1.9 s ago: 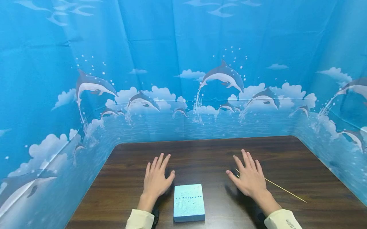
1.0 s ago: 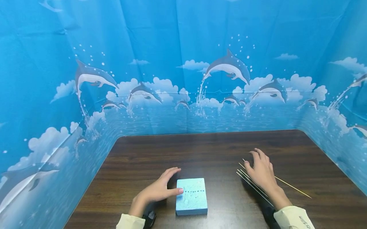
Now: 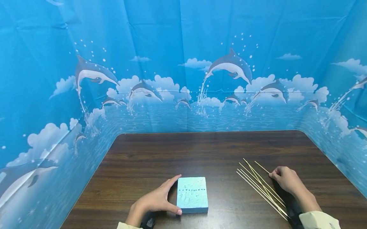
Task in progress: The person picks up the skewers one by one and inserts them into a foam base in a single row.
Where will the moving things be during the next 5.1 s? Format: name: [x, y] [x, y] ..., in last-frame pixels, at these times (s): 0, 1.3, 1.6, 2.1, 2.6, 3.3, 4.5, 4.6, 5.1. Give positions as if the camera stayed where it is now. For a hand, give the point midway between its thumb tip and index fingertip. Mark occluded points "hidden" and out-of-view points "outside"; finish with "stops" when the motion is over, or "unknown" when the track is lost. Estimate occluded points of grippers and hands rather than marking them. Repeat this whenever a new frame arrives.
thin wooden skewer: [276, 177] [190, 163] [181, 166] [180, 170] [179, 174] stops
thin wooden skewer: [264, 184] [264, 184] [264, 184] [264, 184] [264, 184] hidden [265, 184] [266, 184] [263, 172]
right hand: [268, 175] [188, 162] [178, 166] [177, 171] [178, 175] [230, 155] [258, 177] [258, 178] [255, 169]

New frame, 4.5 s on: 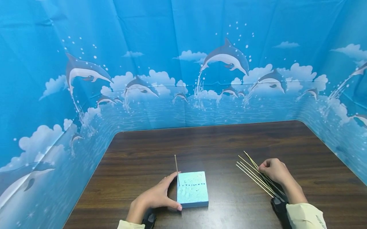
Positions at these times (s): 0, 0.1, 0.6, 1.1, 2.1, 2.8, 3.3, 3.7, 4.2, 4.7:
thin wooden skewer: [264, 176] [264, 176] [261, 165] [227, 150] [184, 164] [182, 170] stops
right hand: [256, 170] [257, 171] [253, 162] [224, 152] [182, 167] [180, 175] [184, 171] [212, 157] [243, 155] [253, 163]

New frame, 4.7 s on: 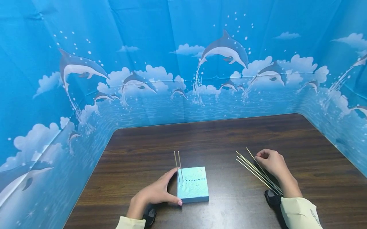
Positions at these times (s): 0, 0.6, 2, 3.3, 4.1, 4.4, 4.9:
thin wooden skewer: [264, 172] [264, 170] [192, 153] [186, 165] stops
right hand: [253, 158] [255, 165] [191, 152] [183, 167] [211, 154] [232, 150] [250, 160]

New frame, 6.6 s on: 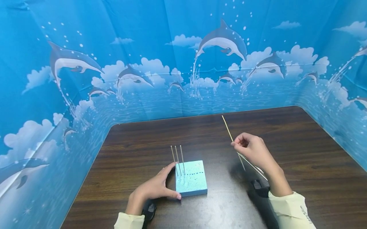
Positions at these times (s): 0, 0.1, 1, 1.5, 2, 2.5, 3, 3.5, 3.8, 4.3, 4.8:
thin wooden skewer: [233, 143] [226, 141] [187, 152] [187, 154] [187, 157] stops
right hand: [231, 146] [223, 144] [185, 157] [184, 159] [184, 163] [183, 165] [195, 157] [241, 151] [245, 158] [248, 165] [249, 159]

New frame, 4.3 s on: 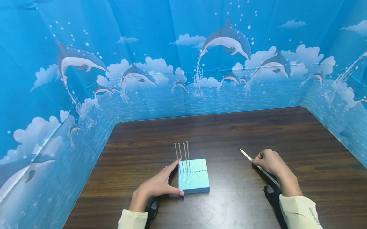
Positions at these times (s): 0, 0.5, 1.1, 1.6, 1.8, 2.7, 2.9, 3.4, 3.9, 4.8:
thin wooden skewer: [264, 170] [261, 165] [224, 145] [194, 151] [193, 151] [191, 157] stops
right hand: [251, 164] [252, 159] [223, 142] [193, 148] [192, 148] [190, 157] [193, 155] [235, 146] [252, 156] [254, 167]

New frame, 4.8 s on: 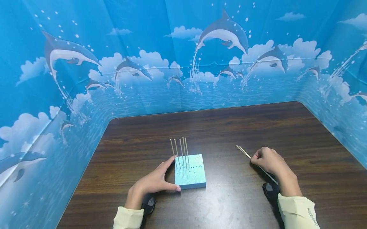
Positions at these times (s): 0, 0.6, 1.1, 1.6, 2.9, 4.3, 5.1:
thin wooden skewer: [261, 166] [258, 157] [221, 147] [195, 144] [191, 151] stops
right hand: [251, 162] [251, 151] [218, 143] [194, 143] [190, 152] [251, 150] [250, 162]

